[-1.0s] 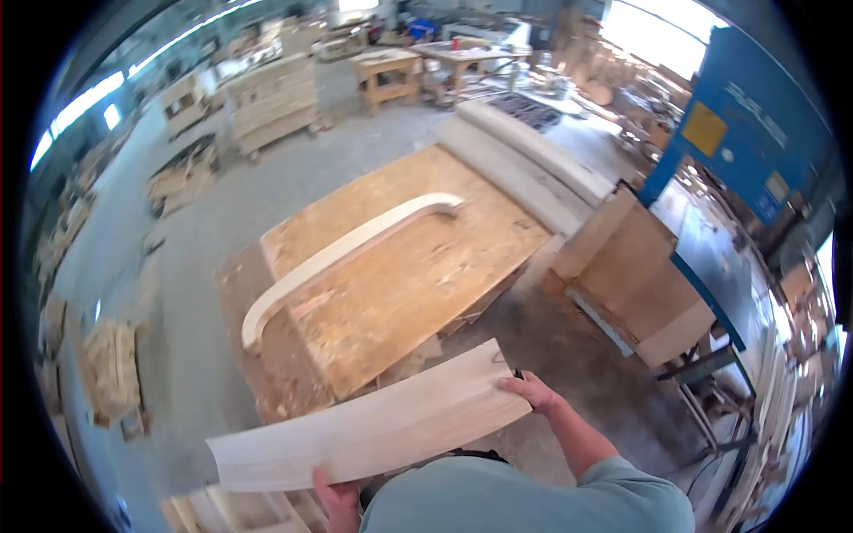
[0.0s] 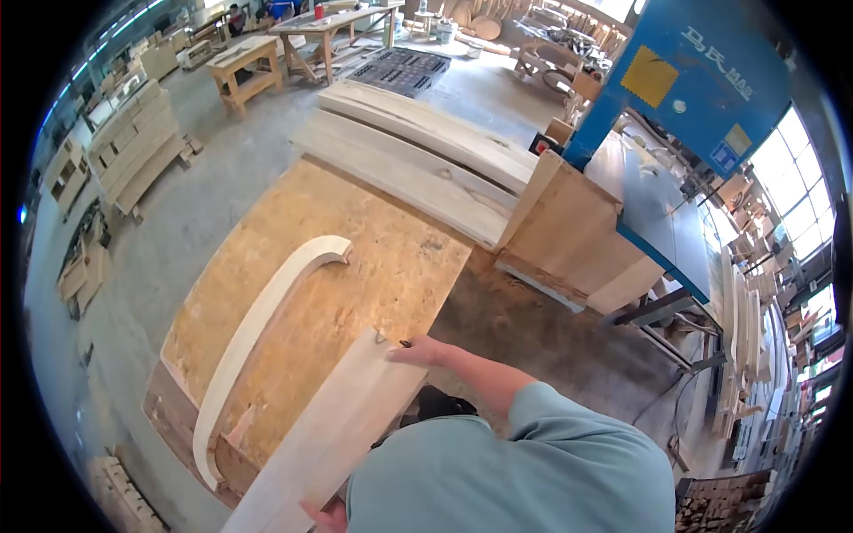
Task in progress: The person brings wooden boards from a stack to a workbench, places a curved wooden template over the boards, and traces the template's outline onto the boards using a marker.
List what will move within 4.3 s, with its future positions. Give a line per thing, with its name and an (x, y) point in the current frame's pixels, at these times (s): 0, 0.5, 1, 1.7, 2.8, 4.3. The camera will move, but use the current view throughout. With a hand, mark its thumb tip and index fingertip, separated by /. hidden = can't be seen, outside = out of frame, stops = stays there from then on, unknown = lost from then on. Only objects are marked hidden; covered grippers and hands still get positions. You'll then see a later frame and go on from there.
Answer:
wide pale wooden board: (324, 433) (337, 382) (344, 378) (353, 398) stops
curved wooden template: (245, 337) (245, 337) (245, 337) (251, 341) (336, 401) (332, 360)
black marker: (405, 344) (414, 265) (423, 269) (539, 391) (461, 381) (445, 270)
left hand: (301, 493)/(314, 477) (330, 440)/(344, 432) (300, 421)/(296, 425) (248, 378)/(221, 353) (317, 445)/(294, 425) (319, 416)/(284, 395)
right hand: (389, 353)/(402, 353) (410, 278)/(426, 273) (421, 274)/(426, 269) (524, 399)/(532, 401) (452, 392)/(461, 392) (430, 279)/(436, 272)

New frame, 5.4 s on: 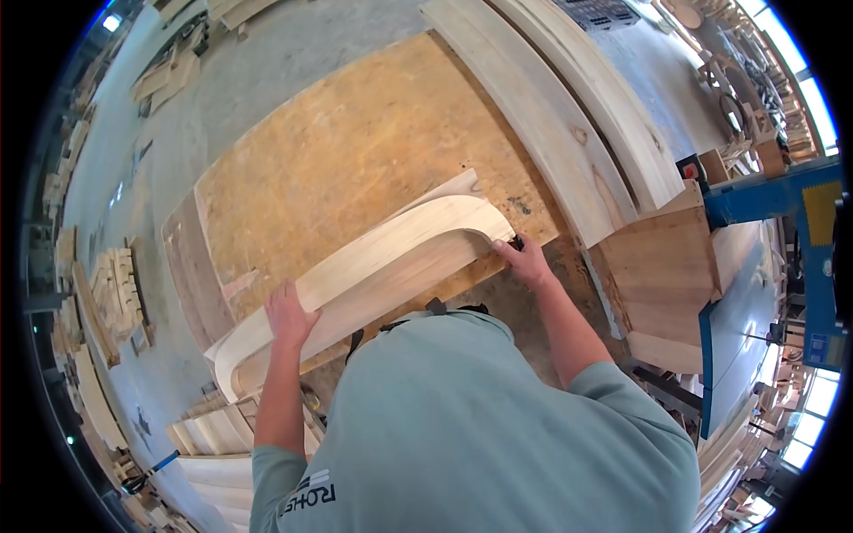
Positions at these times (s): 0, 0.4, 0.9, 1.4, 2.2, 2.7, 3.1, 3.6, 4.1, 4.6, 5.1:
curved wooden template: (353, 265) (349, 265) (321, 286) (291, 303) (299, 294) (307, 291) (304, 293) (306, 293) (308, 290) (328, 276) (359, 245)
black marker: (517, 243) (518, 241) (523, 232) (523, 232) (529, 223) (527, 226) (525, 226) (528, 249) (526, 253) (522, 259) (462, 383)
left hand: (317, 312)/(291, 280) (318, 311)/(292, 279) (276, 358)/(256, 363) (232, 391)/(237, 389) (233, 384)/(238, 385) (232, 379)/(233, 385) (229, 379)/(232, 384) (225, 366)/(230, 374) (250, 349)/(222, 334) (289, 321)/(270, 288) (375, 384)/(372, 383)
right hand: (495, 243)/(499, 242) (498, 241)/(502, 248) (504, 236)/(505, 239) (500, 230)/(503, 239) (508, 225)/(516, 231) (504, 224)/(513, 230) (502, 224)/(510, 228) (511, 242)/(519, 256) (507, 243)/(514, 257) (503, 248)/(506, 256) (460, 382)/(461, 384)

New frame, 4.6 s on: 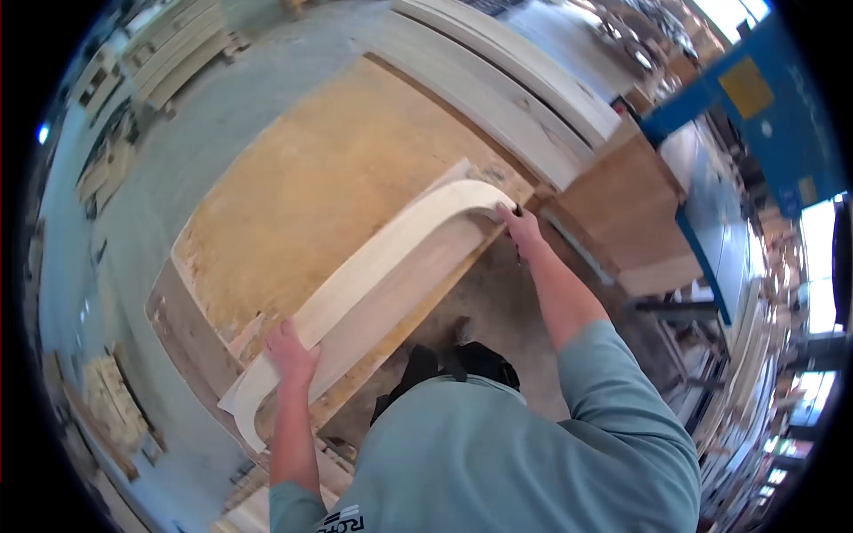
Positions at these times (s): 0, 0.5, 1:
curved wooden template: (346, 284) (369, 244) (369, 244)
black marker: (517, 211) (498, 359) hidden
left hand: (317, 347)/(288, 317) (423, 383)/(419, 384) (410, 273)/(390, 272)
right hand: (499, 206)/(502, 215) (496, 358)/(498, 362) (500, 408)/(500, 409)

